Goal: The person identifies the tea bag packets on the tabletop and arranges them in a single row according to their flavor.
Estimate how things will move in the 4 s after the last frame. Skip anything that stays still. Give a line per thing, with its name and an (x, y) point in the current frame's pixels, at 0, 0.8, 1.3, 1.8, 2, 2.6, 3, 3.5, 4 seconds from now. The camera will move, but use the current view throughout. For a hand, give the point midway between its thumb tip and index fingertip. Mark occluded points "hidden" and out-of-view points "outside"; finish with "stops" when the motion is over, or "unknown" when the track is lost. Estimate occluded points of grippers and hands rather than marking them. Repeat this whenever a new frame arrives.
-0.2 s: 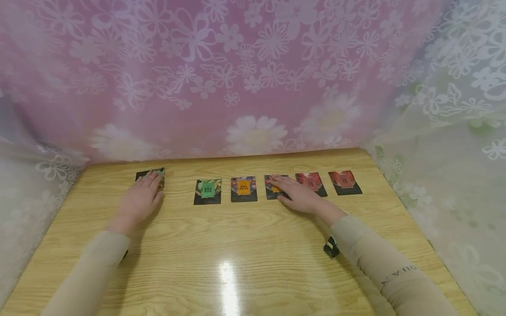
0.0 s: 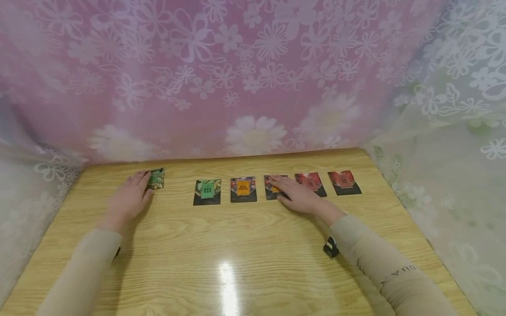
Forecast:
green and black tea bag packet: (150, 180) (150, 180) (152, 185) (155, 193) (155, 193) (153, 197) (160, 196) (164, 196) (167, 196)
left hand: (158, 182) (151, 182) (152, 189) (153, 199) (154, 196) (165, 195) (172, 194) unknown

